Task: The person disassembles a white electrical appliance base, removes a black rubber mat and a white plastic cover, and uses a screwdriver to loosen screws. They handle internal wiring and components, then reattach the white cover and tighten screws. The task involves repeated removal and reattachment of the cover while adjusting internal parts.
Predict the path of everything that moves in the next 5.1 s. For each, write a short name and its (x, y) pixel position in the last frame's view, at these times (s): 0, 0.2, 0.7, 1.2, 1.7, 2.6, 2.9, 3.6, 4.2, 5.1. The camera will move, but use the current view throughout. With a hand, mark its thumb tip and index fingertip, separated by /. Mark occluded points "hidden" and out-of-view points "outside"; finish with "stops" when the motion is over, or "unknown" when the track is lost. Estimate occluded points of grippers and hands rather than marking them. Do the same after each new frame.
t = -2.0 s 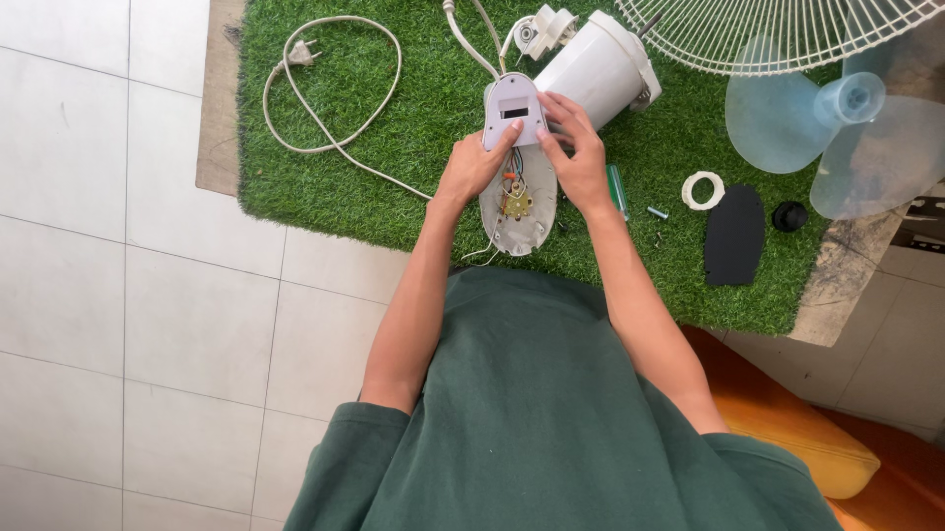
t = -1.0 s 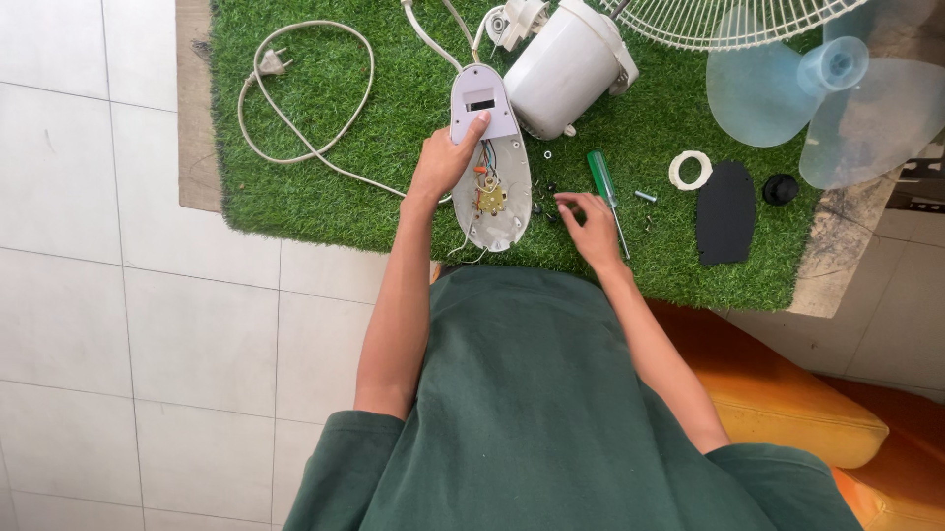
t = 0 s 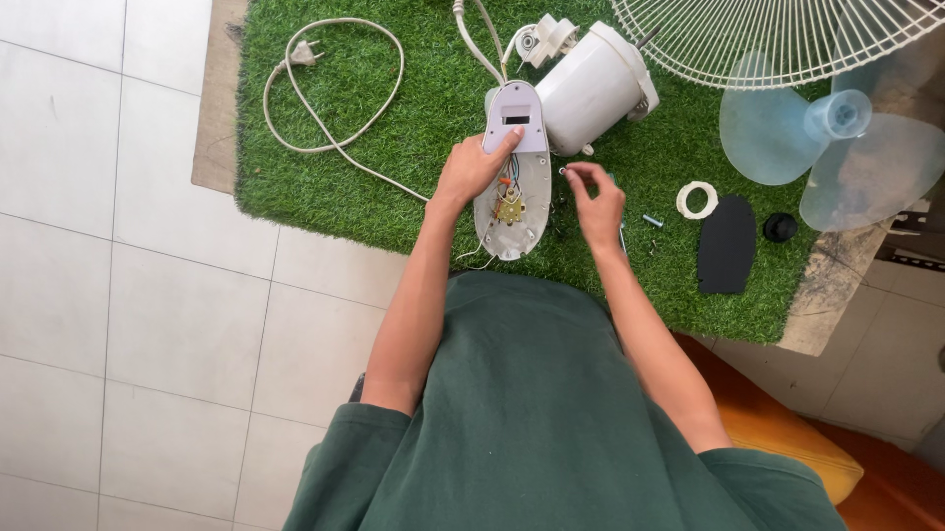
small dark screw: (565, 167) (575, 128) (520, 89) (514, 80) stops
right hand: (567, 173)/(568, 165) (577, 142)/(575, 126) (522, 96)/(530, 85) (516, 88)/(519, 77) (516, 88)/(523, 79) (523, 89)/(520, 80) (519, 86)/(518, 76) (518, 83)/(519, 73) (515, 85)/(523, 79) (523, 79)/(523, 72)

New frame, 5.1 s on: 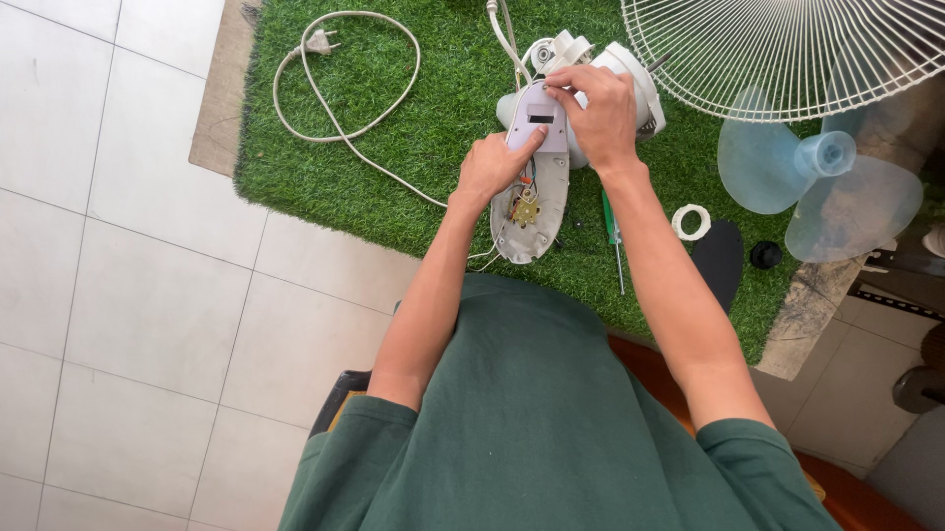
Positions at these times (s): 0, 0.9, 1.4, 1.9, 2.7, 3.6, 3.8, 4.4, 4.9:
green-handled screwdriver: (614, 236) (614, 236) (614, 236) (614, 236) (615, 233) (685, 147) (659, 115) (606, 94) (601, 93)
right hand: (550, 89)/(551, 83) (544, 88)/(550, 88) (541, 88)/(549, 85) (539, 94)/(547, 76) (600, 214)/(619, 191) (689, 152)/(733, 124) (654, 131)/(702, 99) (600, 109)/(638, 78) (594, 109)/(630, 81)

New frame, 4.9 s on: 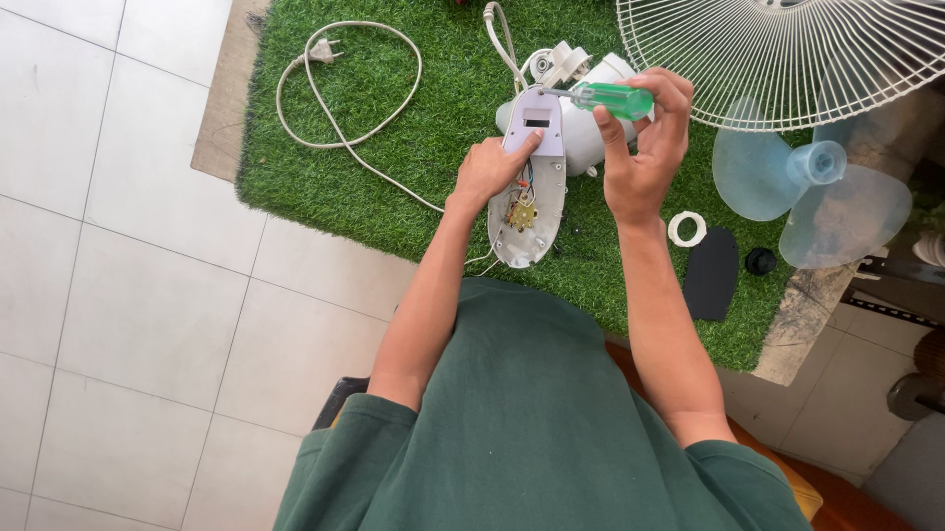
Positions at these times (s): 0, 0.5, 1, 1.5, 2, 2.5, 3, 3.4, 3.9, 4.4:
white fan base housing: (529, 189) (530, 188) (528, 188) (518, 199) (510, 212) (492, 198) (498, 200) (519, 192) (535, 198) (510, 203)
white slotted cover plate: (536, 122) (536, 121) (536, 121) (531, 138) (525, 167) (481, 158) (474, 158) (462, 151) (447, 162) (450, 170)
green-handled screwdriver: (602, 97) (601, 101) (615, 107) (681, 144) (658, 219) (609, 235) (628, 250) stops
left hand: (539, 136)/(516, 169) (540, 136)/(516, 170) (538, 137)/(516, 172) (529, 152)/(516, 169) (520, 182)/(507, 179) (473, 170)/(470, 164) (471, 166)/(473, 165) (462, 158)/(457, 153) (442, 168)/(440, 168) (443, 182)/(434, 173)
right hand: (594, 114)/(631, 86) (594, 117)/(630, 89) (612, 119)/(654, 90) (688, 156)/(741, 135) (639, 221)/(670, 190) (583, 237)/(602, 206) (530, 205)/(512, 187) (555, 193)/(519, 184) (577, 208)/(541, 200) (538, 223)/(530, 199)

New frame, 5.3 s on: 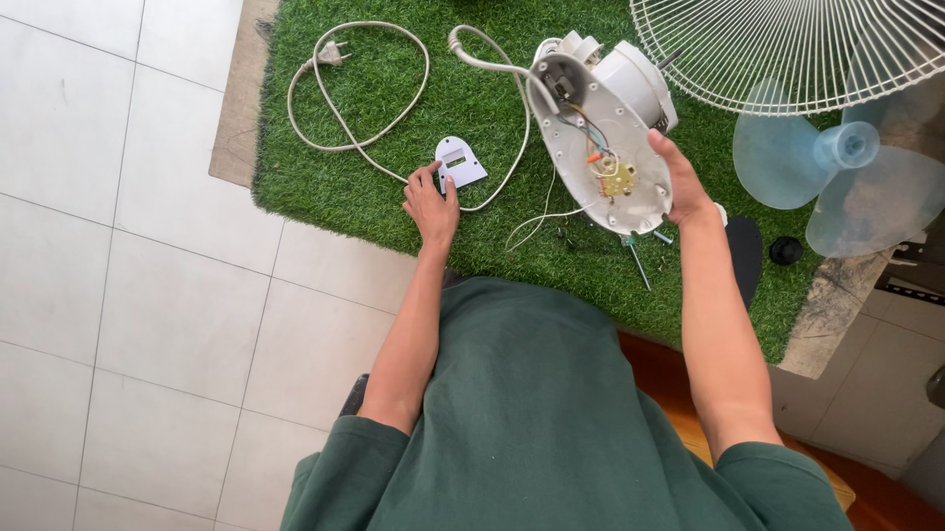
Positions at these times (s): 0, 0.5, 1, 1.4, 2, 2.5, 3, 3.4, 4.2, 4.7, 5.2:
white fan base housing: (598, 145) (607, 147) (565, 147) (528, 133) (481, 135) (438, 130) (423, 134) (418, 132) (441, 140) (468, 148) (483, 150)
left hand: (449, 180)/(436, 164) (449, 175)/(439, 161) (483, 160)/(484, 148) (509, 158)/(503, 141) (466, 160)/(473, 147) (434, 165)/(443, 162) (433, 163)/(443, 144) (426, 160)/(437, 139) (439, 167)/(441, 150) (446, 158)/(450, 143) (453, 158)/(456, 142)
right hand: (653, 137)/(619, 140) (664, 148)/(627, 142) (617, 145)/(585, 138) (593, 132)/(558, 133) (614, 125)/(578, 119) (641, 183)/(625, 175) (589, 222)/(588, 209) (564, 227)/(564, 213) (552, 164)/(550, 156) (538, 93)/(540, 89) (538, 92)/(536, 95)

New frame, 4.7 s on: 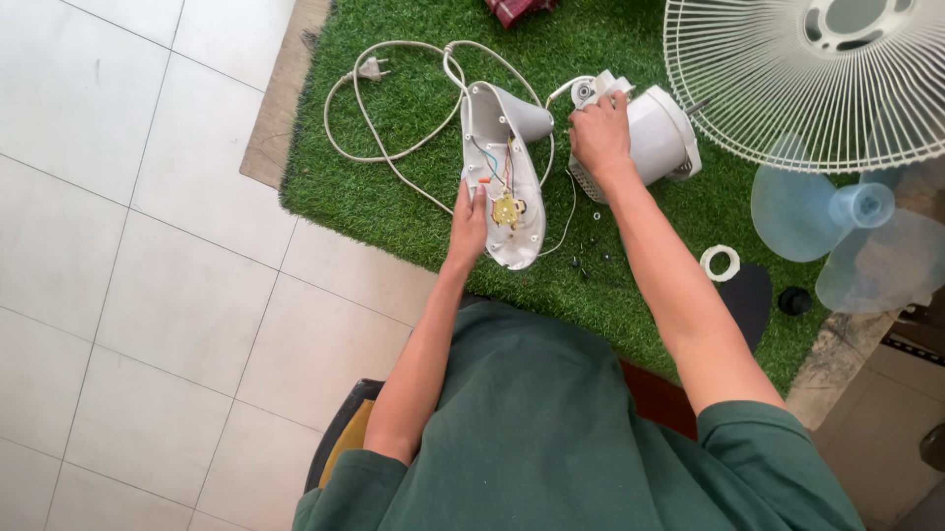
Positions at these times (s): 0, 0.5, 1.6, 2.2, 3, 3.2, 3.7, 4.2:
white fan base housing: (502, 177) (519, 182) (555, 206) stops
white slotted cover plate: (483, 185) (483, 185) (483, 185) (483, 185) (480, 187) (480, 180) (500, 160) (556, 160)
left hand: (480, 185)/(484, 171) (488, 187)/(492, 171) (526, 215)/(520, 191) (509, 203)/(521, 193) (479, 182)/(456, 166) (481, 176)/(469, 169) (494, 146)/(489, 148) (557, 150)/(541, 146)
right hand: (573, 129)/(576, 126) (572, 126)/(570, 130) (598, 201)/(596, 191) (603, 206)/(587, 198) stops

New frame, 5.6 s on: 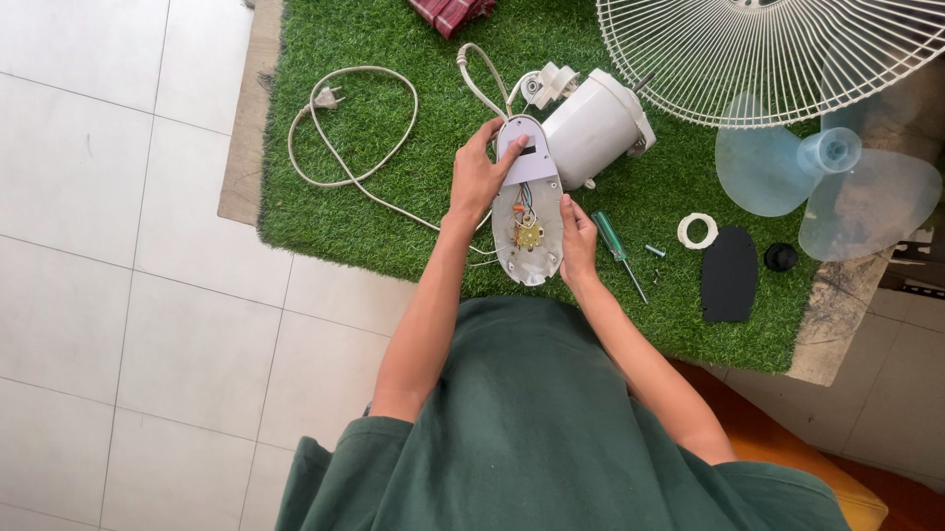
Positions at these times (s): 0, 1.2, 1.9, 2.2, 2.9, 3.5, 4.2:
right hand: (568, 201)/(551, 198) (538, 135)/(538, 128) (529, 134)/(532, 126) stops

